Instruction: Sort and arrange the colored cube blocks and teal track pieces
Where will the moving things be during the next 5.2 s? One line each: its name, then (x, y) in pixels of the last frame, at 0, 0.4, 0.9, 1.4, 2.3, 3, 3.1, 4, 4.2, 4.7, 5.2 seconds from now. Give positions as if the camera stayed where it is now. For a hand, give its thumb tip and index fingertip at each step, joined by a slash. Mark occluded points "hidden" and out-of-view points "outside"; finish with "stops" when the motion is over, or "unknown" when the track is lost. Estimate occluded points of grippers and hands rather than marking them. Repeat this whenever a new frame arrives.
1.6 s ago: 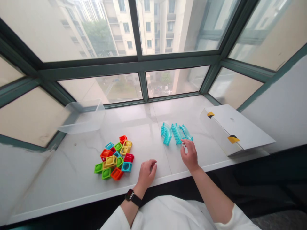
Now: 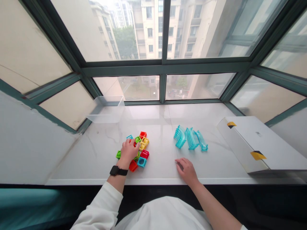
cluster of multicolored cube blocks: (134, 152) (146, 154) (152, 158) (152, 160) (149, 158) (149, 157) stops
orange cube block: hidden hidden hidden (150, 152) (149, 150) (157, 153) (158, 153) (160, 154) (164, 153) (173, 155) (164, 158)
yellow cube block: hidden hidden hidden (147, 159) (144, 153) (150, 152) (151, 152) stops
orange cube block: (143, 135) (157, 138) (167, 146) (169, 152) (166, 155) (167, 156) (168, 157) hidden hidden (171, 159) (171, 159)
left hand: (138, 143)/(136, 141) (150, 146)/(149, 142) (155, 152)/(160, 146) (152, 155)/(152, 143) (146, 155)/(146, 146) (151, 156)/(152, 145) (153, 157)/(154, 147) (155, 157)/(157, 148) (155, 157)/(156, 148) (156, 156)/(155, 147) (162, 158)/(167, 151)
right hand: (179, 165)/(175, 162) (179, 165)/(175, 162) (179, 165)/(175, 162) (176, 162)/(173, 152) (168, 165)/(167, 155) (170, 163)/(168, 158) (171, 162)/(169, 159) (162, 158)/(161, 151) (165, 157)/(165, 151) (174, 160)/(177, 152) (170, 163)/(167, 153)

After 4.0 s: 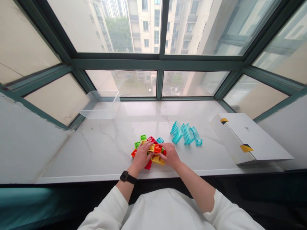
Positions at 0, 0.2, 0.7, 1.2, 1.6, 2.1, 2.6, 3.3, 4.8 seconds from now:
orange cube block: (157, 149) (161, 148) (170, 150) (163, 152) (163, 158) (168, 155) (170, 153) (197, 152) (191, 150)
left hand: (152, 152)/(154, 143) (152, 152)/(154, 143) (153, 151)/(153, 142) (160, 153)/(164, 146) (169, 159)/(166, 155) (161, 150)/(166, 151) (165, 153)/(165, 154) (156, 148)/(155, 142) (153, 149)/(155, 143)
right hand: (159, 153)/(158, 146) (162, 152)/(162, 146) (171, 154)/(174, 147) (167, 157)/(165, 147) (167, 160)/(165, 149) (172, 159)/(170, 148) (170, 158)/(170, 146) (197, 155)/(197, 147) (195, 154)/(193, 145)

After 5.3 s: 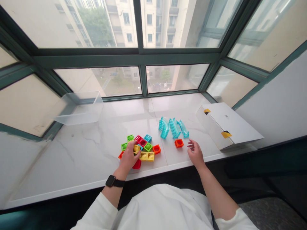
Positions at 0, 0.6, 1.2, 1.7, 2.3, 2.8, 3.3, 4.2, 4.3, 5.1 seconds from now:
yellow cube block: (136, 149) (137, 150) (132, 152) (131, 150) (141, 154) (150, 158) (151, 154) (168, 147) (170, 145) (166, 144)
left hand: (139, 150)/(137, 141) (139, 152)/(139, 144) (135, 153)/(136, 144) (134, 153)/(131, 142) (147, 157)/(145, 150) (149, 153)/(151, 154) (151, 153)/(153, 153) (169, 149)/(168, 147) (170, 150)/(166, 145) (165, 160)/(167, 149)
right hand: (189, 149)/(189, 140) (160, 157)/(155, 151) (152, 160)/(150, 147) (153, 159)/(152, 146) (151, 159)/(149, 149) (152, 159)/(149, 151) (154, 159)/(153, 148) (172, 151)/(170, 143) (173, 148)/(172, 141) (169, 146)/(167, 140)

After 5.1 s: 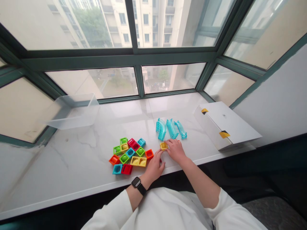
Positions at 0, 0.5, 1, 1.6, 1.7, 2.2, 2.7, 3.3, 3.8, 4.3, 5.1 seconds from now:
left hand: (163, 163)/(164, 151) (164, 162)/(165, 151) (164, 162)/(164, 151) (164, 162)/(165, 151) (164, 162)/(165, 151) (164, 162)/(165, 152) (164, 163)/(165, 152) (164, 163)/(165, 152) (164, 163)/(165, 152) (142, 156)/(145, 153) (131, 151)/(130, 145)
right hand: (166, 148)/(164, 142) (167, 148)/(165, 142) (167, 148)/(165, 141) (177, 146)/(176, 141) (177, 146)/(176, 141) (177, 147)/(176, 141) (177, 147)/(176, 141) (170, 148)/(167, 145) (169, 147)/(167, 147) (169, 147)/(166, 145) (146, 163)/(142, 157)

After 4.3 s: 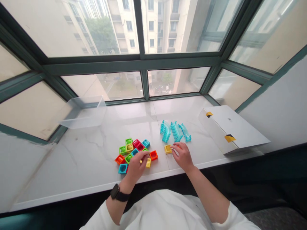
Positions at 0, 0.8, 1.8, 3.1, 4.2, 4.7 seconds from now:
orange cube block: (153, 155) (153, 155) (153, 155) (154, 156) (176, 141) (180, 140)
left hand: (147, 156)/(149, 154) (136, 151)/(136, 146) (143, 154)/(137, 145) (148, 154)/(146, 144) (146, 155)/(145, 146) (146, 155)/(145, 146)
right hand: (174, 149)/(170, 147) (151, 164)/(147, 158) (147, 168)/(146, 159) (156, 158)/(149, 152) (176, 145)/(179, 138) (185, 140)/(180, 138)

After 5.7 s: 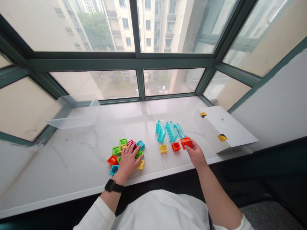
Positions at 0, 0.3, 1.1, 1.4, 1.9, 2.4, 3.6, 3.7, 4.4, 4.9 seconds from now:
orange cube block: (186, 143) (184, 143) (185, 142) (180, 143) (178, 144) stops
left hand: (141, 155)/(140, 146) (140, 155)/(140, 146) (174, 158)/(177, 149) (173, 159)/(177, 148) (173, 160)/(176, 150) (173, 160)/(176, 151) (175, 148)/(173, 150) (175, 148)/(173, 150) (175, 148)/(173, 150) (140, 149)/(140, 152)
right hand: (185, 144)/(186, 137) (184, 145)/(186, 137) (186, 144)/(187, 138) (181, 145)/(181, 138) (180, 146)/(179, 138) stops

